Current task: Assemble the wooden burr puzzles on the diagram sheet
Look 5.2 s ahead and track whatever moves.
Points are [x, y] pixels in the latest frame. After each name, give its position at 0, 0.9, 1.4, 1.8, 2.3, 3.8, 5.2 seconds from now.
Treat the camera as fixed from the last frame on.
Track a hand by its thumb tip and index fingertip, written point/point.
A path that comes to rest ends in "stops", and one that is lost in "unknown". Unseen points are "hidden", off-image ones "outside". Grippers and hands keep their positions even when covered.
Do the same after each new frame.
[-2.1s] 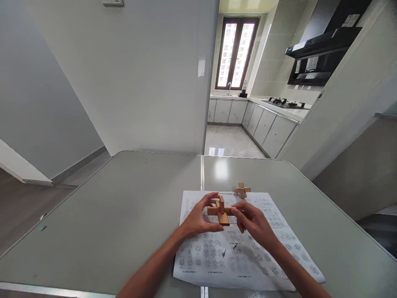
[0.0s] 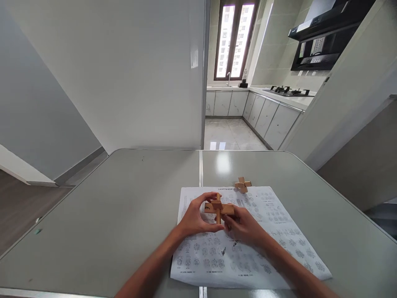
flat brown wooden piece with C-shaped notch: [218, 206] [221, 207] [220, 206] [220, 206] [221, 208] [223, 202] [198, 190]
flat brown wooden piece with narrow notch: [220, 209] [217, 210] [217, 209] [217, 208] [217, 209] [217, 204] [221, 198]
flat brown wooden piece with central slot: [218, 212] [220, 212] [220, 211] [220, 211] [221, 213] [223, 209] [227, 199]
left hand: [224, 230]/[219, 196] [226, 230]/[219, 197] [227, 230]/[219, 196] [227, 228]/[220, 195] [228, 234]/[222, 197] [225, 223]/[221, 193] [205, 193]/[199, 183]
right hand: [223, 214]/[223, 221] [228, 204]/[232, 216] [228, 204]/[229, 215] [228, 202]/[229, 214] [229, 206]/[235, 218] [230, 205]/[231, 214] [235, 197]/[232, 204]

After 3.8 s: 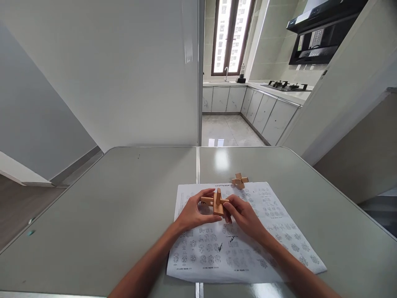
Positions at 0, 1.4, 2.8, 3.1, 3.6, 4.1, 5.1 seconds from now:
flat brown wooden piece with C-shaped notch: [218, 199] [192, 187] [191, 191] stops
flat brown wooden piece with narrow notch: [212, 201] [217, 195] [219, 204] [188, 181] [181, 195] stops
flat brown wooden piece with central slot: [218, 206] [222, 196] [231, 205] [232, 192] [201, 187] [197, 188] [197, 188]
pale notched wooden block: [239, 180] [239, 180] [239, 180] [239, 180] [239, 180] [239, 180] [227, 184]
pale notched wooden block: [242, 180] [242, 180] [242, 180] [242, 180] [242, 180] [242, 180] [228, 184]
pale wooden block with round mark: [239, 178] [239, 178] [239, 178] [239, 178] [239, 178] [239, 178] [226, 182]
left hand: [220, 220]/[216, 190] [200, 191]/[195, 181] [210, 200]/[212, 207] [180, 184]/[182, 191] [182, 198]/[176, 212] [179, 197]/[173, 210] [219, 205]/[214, 210]
right hand: [226, 202]/[226, 210] [230, 194]/[227, 200] [235, 204]/[229, 200] [233, 191]/[234, 195] [201, 183]/[206, 190] [211, 199]/[216, 209] [234, 184]/[233, 185]

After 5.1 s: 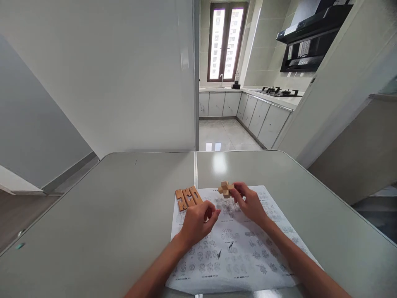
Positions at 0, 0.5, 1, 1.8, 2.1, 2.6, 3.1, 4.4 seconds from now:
pale notched wooden block: [225, 190] [211, 202] [213, 202] [216, 207] [218, 208] [216, 207] [213, 208] [213, 231]
pale notched wooden block: [226, 190] [214, 199] [215, 200] [217, 204] [218, 205] [217, 203] [215, 206] [213, 227]
pale wooden block with round mark: [225, 187] [209, 197] [211, 196] [214, 199] [216, 199] [215, 198] [210, 204] [217, 224]
left hand: [218, 211]/[213, 216] [211, 198]/[215, 197] [214, 207]/[214, 192] [225, 218]/[214, 193] [226, 219]/[214, 195] [224, 218]/[212, 192] [221, 213]/[216, 194] [223, 247]/[215, 250]
right hand: [232, 189]/[231, 190] [221, 203]/[220, 198] [217, 208]/[216, 214] [217, 207]/[218, 207] [218, 208]/[219, 208] [219, 206]/[219, 204] [220, 208]/[217, 206] [217, 241]/[209, 215]

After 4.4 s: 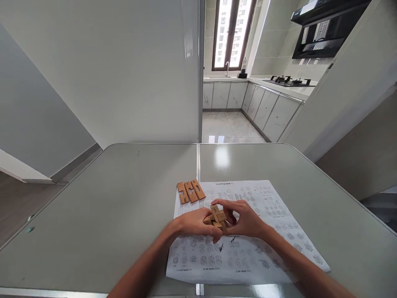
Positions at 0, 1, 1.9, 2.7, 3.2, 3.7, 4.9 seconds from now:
pale notched wooden block: [215, 222] [207, 206] hidden [202, 214] [197, 212] stops
pale notched wooden block: [214, 218] [220, 190] [208, 203] [175, 214] [187, 221] [187, 216] [187, 216]
pale wooden block with round mark: [218, 215] [229, 191] [217, 204] [219, 214] [203, 207] stops
left hand: [224, 237]/[215, 240] [213, 217]/[211, 198] [208, 206]/[209, 208] [174, 220]/[173, 215] [188, 233]/[186, 216] [180, 233]/[178, 219] [174, 239]/[175, 232]
right hand: [218, 231]/[211, 206] [222, 201]/[226, 181] [212, 218]/[211, 192] [215, 226]/[220, 213] [202, 222]/[201, 203] [224, 237]/[217, 218] [258, 247]/[278, 270]

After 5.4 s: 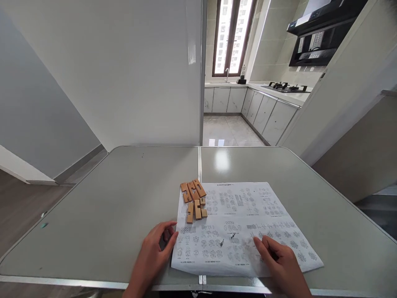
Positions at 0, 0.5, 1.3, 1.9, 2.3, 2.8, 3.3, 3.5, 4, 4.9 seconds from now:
flat brown wooden piece with C-shaped notch: [193, 190] [193, 190] [193, 190] [196, 187] [200, 184] [201, 183] [208, 184] [215, 185] [221, 190] [240, 204]
flat brown wooden piece with narrow notch: [185, 192] [185, 192] [185, 192] [190, 186] hidden hidden hidden hidden hidden [229, 194]
flat brown wooden piece with central slot: [200, 188] [200, 188] [200, 188] [203, 186] [205, 184] [206, 182] [213, 184] [220, 184] [245, 198] [245, 200]
left hand: [178, 233]/[178, 227] [177, 230]/[177, 221] [187, 200]/[182, 190] [203, 190]/[196, 180] [209, 190]/[199, 177] [209, 187]/[204, 175] [215, 190]/[212, 177] [222, 190]/[219, 178] [248, 208]/[246, 191] [202, 194]/[202, 183]

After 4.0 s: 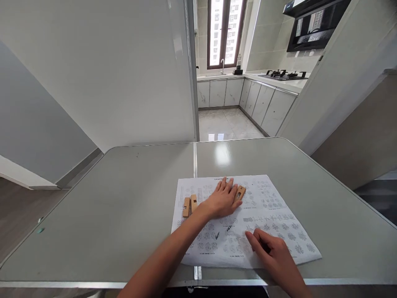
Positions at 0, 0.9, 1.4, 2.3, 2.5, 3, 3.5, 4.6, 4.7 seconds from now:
flat brown wooden piece with C-shaped notch: [214, 187] [230, 201] stops
flat brown wooden piece with narrow notch: hidden [223, 190] [223, 190] [220, 198] [222, 197] [220, 193] [217, 180] [219, 185] [218, 185]
flat brown wooden piece with central slot: [240, 193] [239, 196] [239, 196] [239, 196] [242, 195] [242, 186] [230, 178] [228, 181] [228, 181]
left hand: [244, 203]/[242, 185] [197, 192]/[197, 181] [229, 212]/[232, 195] [225, 215]/[223, 191] [223, 211]/[221, 199] [214, 198]/[216, 195] [213, 180]/[214, 187] [215, 184]/[211, 191] [215, 184]/[211, 191]
right hand: [246, 235]/[264, 253] [248, 233]/[264, 254] [247, 232]/[263, 253] [244, 215]/[243, 203] [240, 209]/[240, 182] [237, 197]/[240, 171] [229, 191]/[238, 168] [231, 193]/[236, 171] [231, 193]/[236, 171]

